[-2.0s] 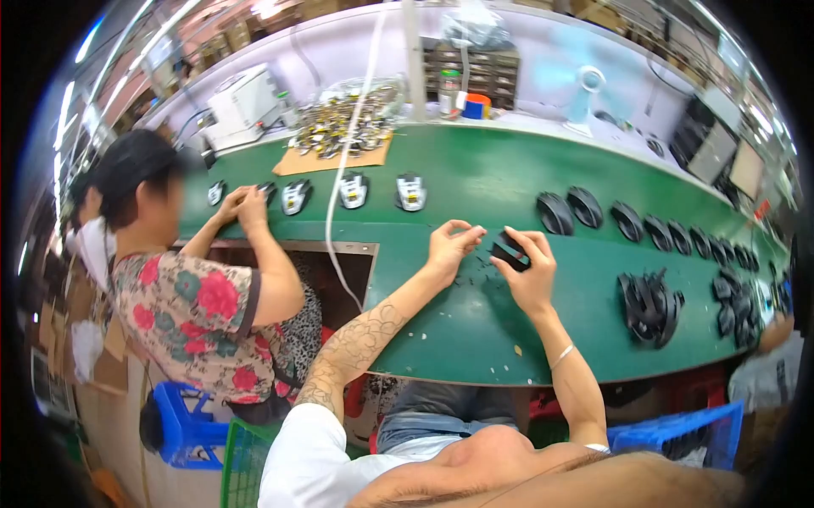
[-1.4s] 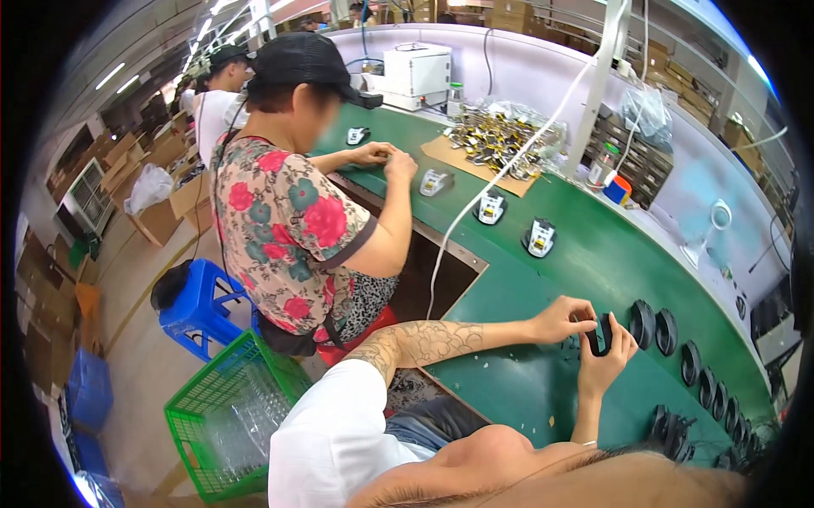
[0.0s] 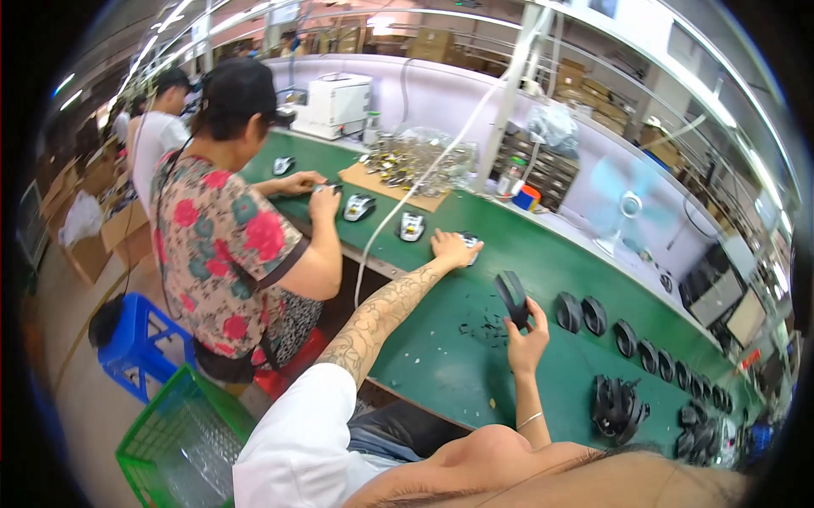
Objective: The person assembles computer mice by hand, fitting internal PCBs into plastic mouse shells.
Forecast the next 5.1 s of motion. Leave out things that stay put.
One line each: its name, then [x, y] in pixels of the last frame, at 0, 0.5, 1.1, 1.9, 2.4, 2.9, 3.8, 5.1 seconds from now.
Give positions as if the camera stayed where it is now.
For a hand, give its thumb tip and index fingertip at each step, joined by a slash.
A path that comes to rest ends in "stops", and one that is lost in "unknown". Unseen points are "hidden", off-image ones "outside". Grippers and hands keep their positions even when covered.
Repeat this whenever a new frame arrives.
black mouse top shell: [513, 298] [528, 293] [503, 309] [498, 308] [495, 304] [494, 307] [562, 297] [562, 297]
mouse base with PCB: [468, 246] [494, 274] [495, 311] [495, 311] [493, 307] [493, 311] [560, 297] [560, 297]
left hand: [479, 247]/[452, 233] [504, 279]/[490, 264] [482, 288]/[495, 295] [498, 310]/[498, 296] [494, 303]/[497, 295] [473, 277]/[488, 287] [481, 283]/[495, 301] [516, 312]/[518, 304]
right hand: [508, 320]/[527, 298] [514, 313]/[537, 298] [492, 328]/[517, 308] [516, 318]/[500, 319] [512, 315]/[498, 319] [514, 315]/[500, 320] [541, 330]/[560, 319] [561, 305]/[558, 301]

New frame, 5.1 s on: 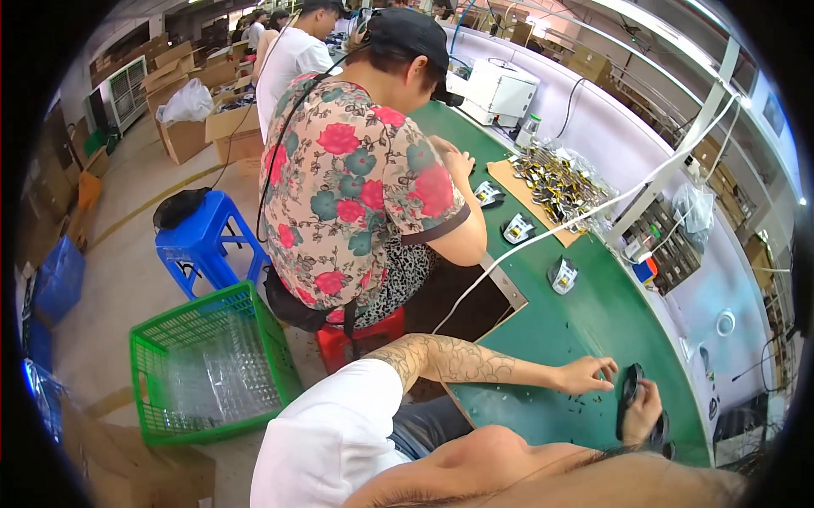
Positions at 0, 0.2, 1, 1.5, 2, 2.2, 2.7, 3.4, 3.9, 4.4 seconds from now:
black mouse top shell: [628, 396] [602, 392] [614, 372] [611, 369] [601, 369] [599, 369] [597, 370] [597, 371] [601, 371] [597, 364]
left hand: [607, 383]/[609, 376] [609, 382]/[610, 378] [616, 361]/[615, 362] [610, 351]/[608, 357] [600, 343]/[601, 352] [599, 345]/[598, 353] [597, 347]/[597, 356] [597, 344]/[596, 353] [597, 347]/[602, 358] [588, 335]/[591, 346]
right hand: [641, 393]/[640, 388] [623, 373]/[623, 367] [609, 380]/[628, 363] [603, 377]/[617, 361] [592, 376]/[606, 361] [590, 377]/[606, 363] [588, 378]/[603, 364] [588, 378]/[603, 364] [591, 379]/[607, 365] [579, 379]/[607, 356]

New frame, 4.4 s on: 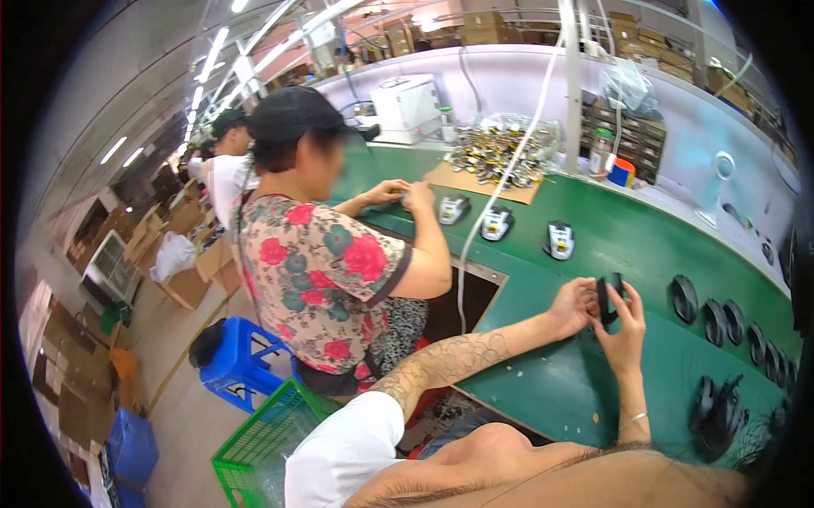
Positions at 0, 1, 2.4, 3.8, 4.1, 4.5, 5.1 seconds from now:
black mouse top shell: [609, 300] [621, 296] [569, 252] [600, 283] [606, 294] [600, 294] [611, 297]
mouse base with PCB: [558, 240] [558, 240] [558, 240] [592, 288] [600, 298] [596, 299] [606, 302]
left hand: [588, 277]/[597, 285] [600, 319]/[607, 309] [566, 291]/[560, 280] [602, 285]/[598, 276] [611, 306]/[605, 285] [608, 305]/[598, 285] [592, 271]/[605, 283]
right hand: [598, 323]/[611, 288] [618, 316]/[637, 287] [566, 253]/[585, 245] [609, 300]/[627, 270] [630, 303]/[620, 293] [625, 303]/[620, 294] [630, 308]/[637, 292]

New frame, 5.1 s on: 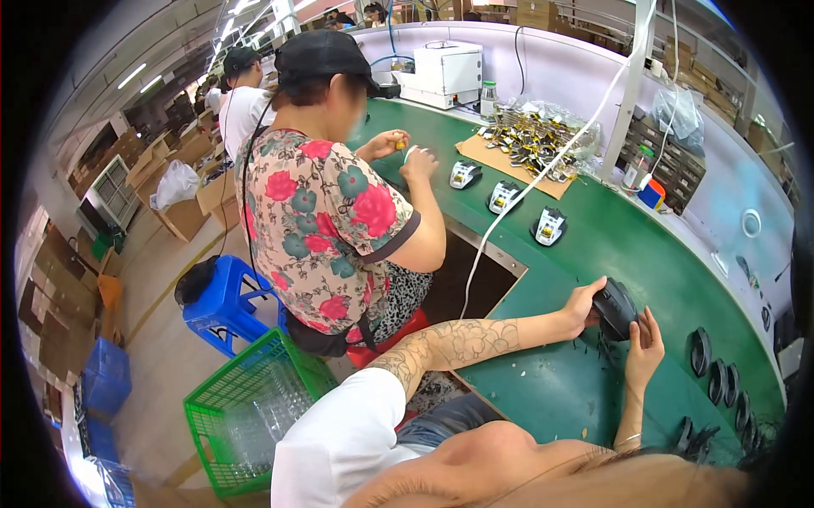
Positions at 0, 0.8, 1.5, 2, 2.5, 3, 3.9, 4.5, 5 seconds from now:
black mouse top shell: [617, 309] [691, 290] [698, 335] stops
mouse base with PCB: [612, 312] [686, 293] [696, 337] stops
black mouse top shell: hidden hidden [683, 423] [674, 424] [630, 305] [628, 321] [626, 318] [636, 312] [618, 312]
mouse base with PCB: [549, 227] [549, 227] [549, 227] [549, 227] [549, 227] [549, 227] [566, 226] [596, 282] [611, 314]
left hand: [603, 278]/[613, 293] [601, 267]/[616, 286] [604, 271]/[613, 290] [612, 289]/[614, 303] [618, 298]/[620, 303] [615, 306]/[611, 318] [573, 239]/[550, 213] [593, 262]/[594, 266] [604, 284]/[608, 293]
right hand: [632, 324]/[642, 310] [676, 300]/[684, 286] [680, 412]/[698, 405] [689, 401]/[695, 400] [616, 325]/[631, 317] [613, 332]/[639, 309] [610, 329]/[618, 318] [610, 329]/[634, 304] [601, 331]/[631, 305]

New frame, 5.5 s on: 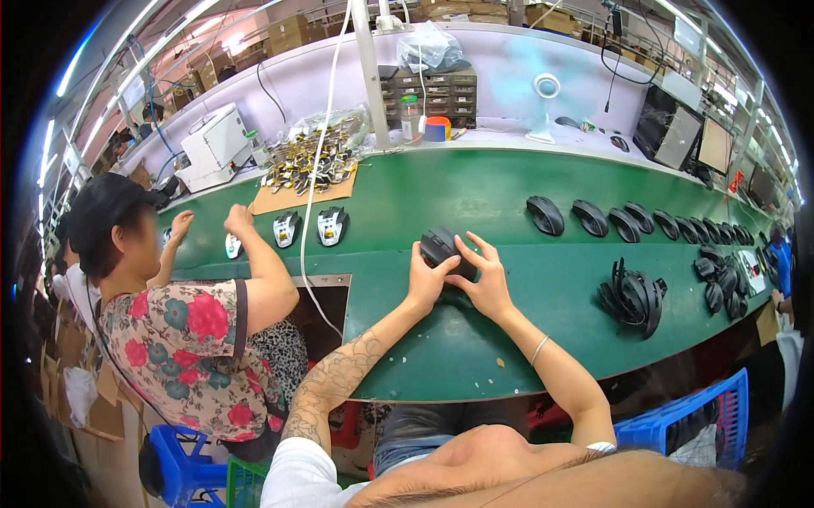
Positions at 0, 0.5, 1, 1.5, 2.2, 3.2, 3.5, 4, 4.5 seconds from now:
black mouse top shell: [448, 253] [452, 251] [452, 258] [508, 223] [524, 221] [536, 226] stops
mouse base with PCB: [444, 258] [442, 256] [444, 263] [504, 227] [522, 225] [534, 229] stops
left hand: [459, 257]/[439, 243] [445, 248]/[434, 234] [407, 232]/[423, 236] [388, 225]/[375, 214] [409, 253]/[409, 241] [453, 260]/[452, 250] [456, 264]/[455, 248] [457, 263]/[456, 251] [445, 241]/[446, 243]
right hand: [454, 276]/[461, 235] [469, 255]/[457, 258] [470, 254]/[460, 259] [518, 225]/[514, 229] [532, 235]/[535, 224] [499, 253]/[497, 247] [490, 258]/[486, 252] [532, 245]/[534, 237] [606, 293]/[613, 284]

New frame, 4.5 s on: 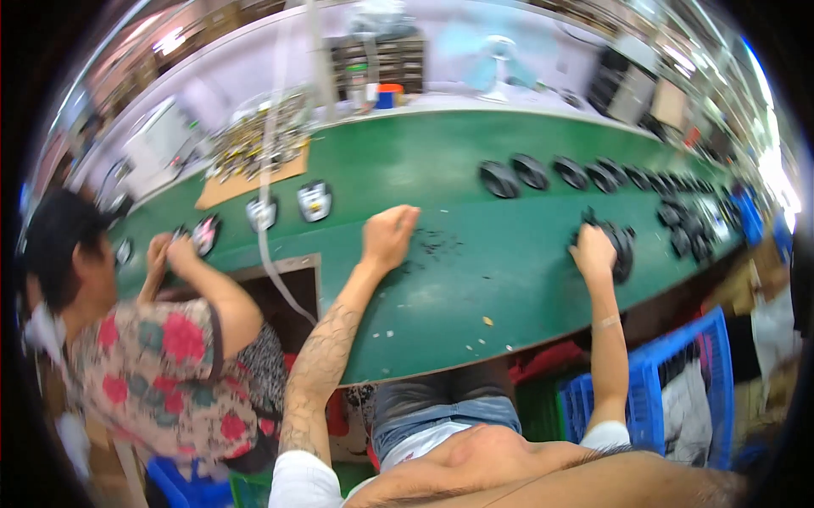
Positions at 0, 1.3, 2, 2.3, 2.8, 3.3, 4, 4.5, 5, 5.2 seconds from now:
black mouse top shell: [584, 239] [430, 217] [499, 198] [484, 227] [390, 272] [336, 281] [430, 267] [498, 258] [443, 296] [349, 327]
left hand: [416, 212]/[416, 214] [410, 203]/[428, 210] [415, 207]/[420, 199] [488, 276]/[482, 267] [518, 419]/[522, 412] [517, 404]/[521, 395] [512, 407]/[516, 402] [499, 409]/[498, 395] stops
right hand: [579, 250]/[586, 241] [453, 221]/[455, 203] [501, 191]/[509, 183] [493, 214]/[493, 212] [388, 260]/[389, 257] [335, 271]/[336, 264] [308, 297]/[309, 291] [500, 229]/[500, 229] [447, 273]/[449, 270] [339, 296]/[340, 292]

